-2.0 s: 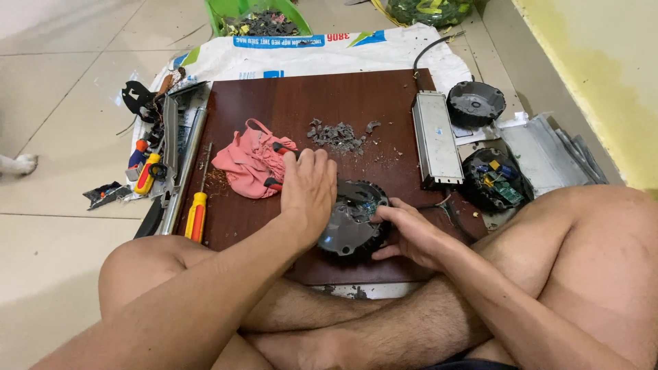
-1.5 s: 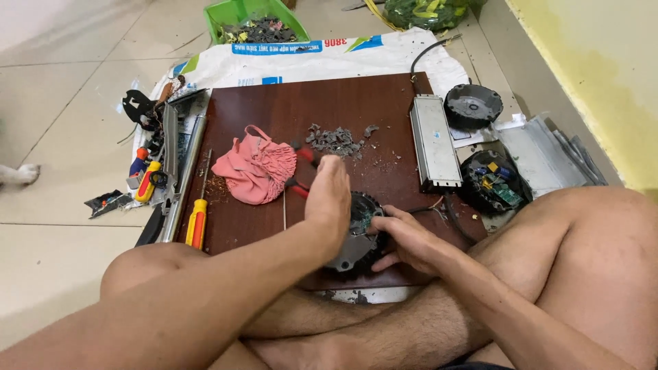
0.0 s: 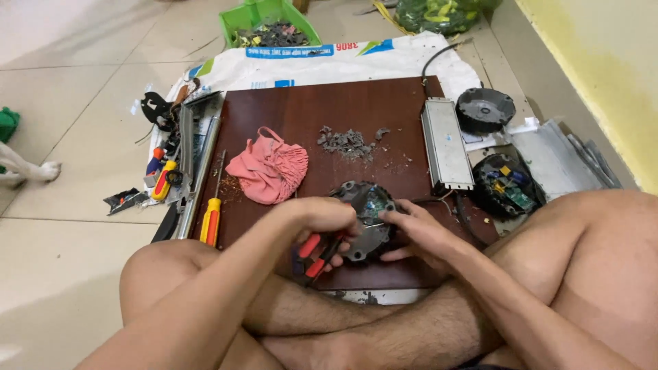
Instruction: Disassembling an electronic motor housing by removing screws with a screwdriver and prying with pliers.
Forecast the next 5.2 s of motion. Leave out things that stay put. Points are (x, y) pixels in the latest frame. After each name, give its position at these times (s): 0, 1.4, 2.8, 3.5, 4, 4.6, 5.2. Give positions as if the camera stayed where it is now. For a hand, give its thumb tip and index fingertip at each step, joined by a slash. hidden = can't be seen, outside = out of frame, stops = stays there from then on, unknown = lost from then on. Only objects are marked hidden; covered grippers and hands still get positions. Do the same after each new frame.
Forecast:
round black motor housing with gray potting: (362, 221) (356, 215) (360, 221) (373, 220) (370, 220) (374, 222) (377, 221)
red and black handled pliers: (323, 250) (362, 222) (302, 213) (261, 215) stops
thin screwdriver with blue handle: (287, 211) (287, 211) (287, 211) (288, 219) (299, 237) (336, 221) (324, 217)
left hand: (351, 239)/(350, 242) (359, 238)/(350, 234) (311, 220)/(298, 226) (307, 246)/(290, 235) (310, 243)/(321, 227) (326, 219)/(327, 225) (345, 204)/(347, 200)
right hand: (374, 211)/(388, 202) (399, 204)/(393, 191) (383, 222)/(396, 207) (381, 218)/(407, 197) (391, 189)/(403, 189) (395, 187)/(398, 192) (396, 186)/(401, 191)

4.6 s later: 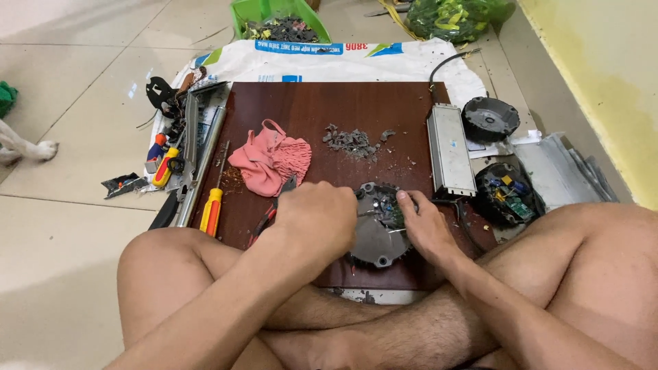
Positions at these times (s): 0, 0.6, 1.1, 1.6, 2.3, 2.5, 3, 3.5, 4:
round black motor housing with gray potting: (378, 224) (380, 223) (380, 222) (386, 205) (389, 219) (387, 219) (392, 225) (386, 216) (382, 223)
thin screwdriver with blue handle: (362, 215) (341, 206) (325, 200) (313, 218) (300, 229) (302, 227) (325, 226) (339, 226) hidden
left hand: (335, 216)/(335, 223) (355, 203)/(356, 199) (324, 212)/(333, 218) (327, 237)/(335, 229) (325, 236)/(336, 241) (322, 231)/(333, 237) (344, 232)/(340, 233) (347, 246)/(352, 236) (329, 217)/(324, 218)
right hand: (402, 191)/(403, 196) (402, 190)/(405, 195) (392, 184)/(409, 185) (397, 201)/(426, 193) (392, 222)/(404, 182) (392, 222)/(403, 182) (391, 231)/(399, 187) (397, 222)/(409, 184) (380, 228)/(391, 183)

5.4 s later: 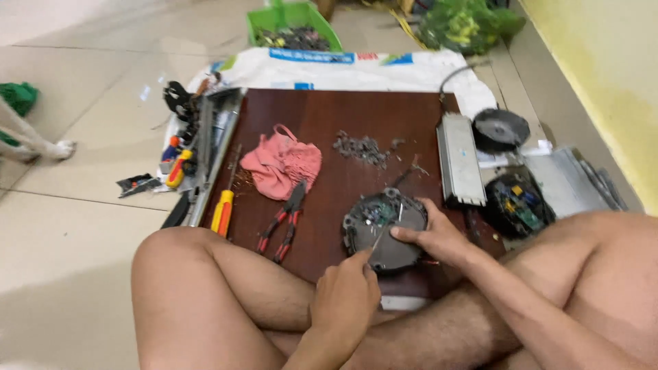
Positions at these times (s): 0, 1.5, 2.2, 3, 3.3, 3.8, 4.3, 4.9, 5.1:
round black motor housing with gray potting: (385, 230) (389, 229) (385, 229) (394, 221) (397, 216) (398, 214) (392, 228) (394, 222) (398, 222)
thin screwdriver with blue handle: (373, 247) (346, 237) (360, 233) (374, 230) (384, 224) (394, 227) hidden hidden hidden
left hand: (366, 272)/(368, 255) (332, 258)/(335, 246) (381, 268)/(377, 272) (362, 238)/(373, 235) (376, 243)/(381, 234) (388, 248)/(392, 239) (359, 242)/(367, 247) (359, 227)/(366, 233) (377, 212)/(376, 215)
right hand: (398, 234)/(408, 204) (395, 222)/(419, 190) (402, 223)/(414, 206) (413, 213)/(425, 203) (417, 210)/(427, 199) (418, 210)/(430, 197) (406, 219)/(416, 204) (409, 214)/(422, 200) (410, 215)/(422, 202)

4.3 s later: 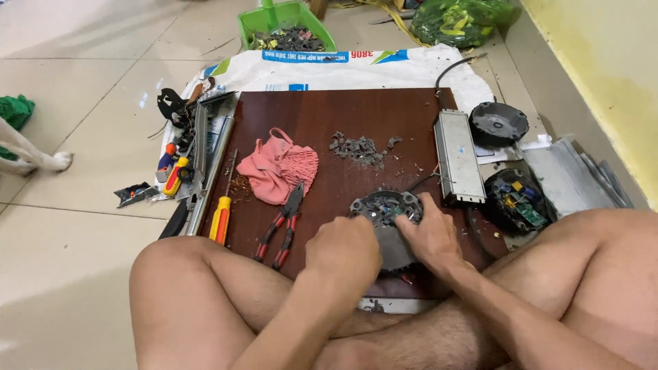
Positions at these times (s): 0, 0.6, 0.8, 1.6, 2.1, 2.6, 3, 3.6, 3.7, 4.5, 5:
left hand: (354, 245)/(362, 249) (354, 229)/(361, 235) (371, 213)/(370, 217) (358, 201)/(361, 209) (367, 202)/(365, 212) (362, 216)/(364, 212) (342, 214)/(350, 215) (398, 244)/(395, 245) (393, 251)/(393, 226) (387, 233)/(391, 233) (383, 240)/(384, 237)
right hand: (402, 219)/(411, 203) (405, 214)/(418, 200) (406, 215)/(418, 201) (402, 218)/(415, 204) (403, 219)/(414, 203) (404, 219)/(415, 203) (399, 219)/(411, 203) (414, 218)/(416, 205) (398, 219)/(416, 205) (405, 217)/(423, 206) (404, 215)/(424, 208)

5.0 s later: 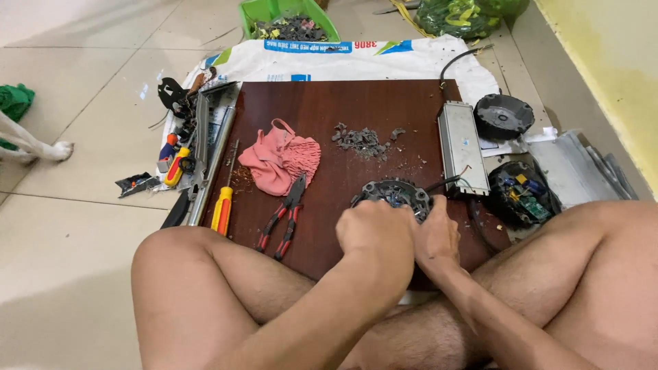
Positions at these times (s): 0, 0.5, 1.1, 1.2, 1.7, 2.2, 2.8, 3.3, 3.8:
thin screwdriver with blue handle: hidden hidden hidden hidden hidden hidden hidden (387, 222) (372, 214)
left hand: (388, 232)/(389, 229) (443, 232)/(418, 240) (354, 217)/(354, 217) (358, 220)/(362, 216) (397, 243)/(392, 234) (360, 216)/(357, 220) (408, 231)/(385, 241) (383, 242)/(383, 248) (358, 241)/(362, 242)
right hand: (409, 207)/(430, 201) (414, 214)/(430, 201) (404, 209)/(420, 202) (404, 210)/(419, 204) (417, 215)/(423, 204) (407, 215)/(424, 206) (410, 215)/(422, 201) (408, 214)/(425, 201) (404, 187)/(424, 181)

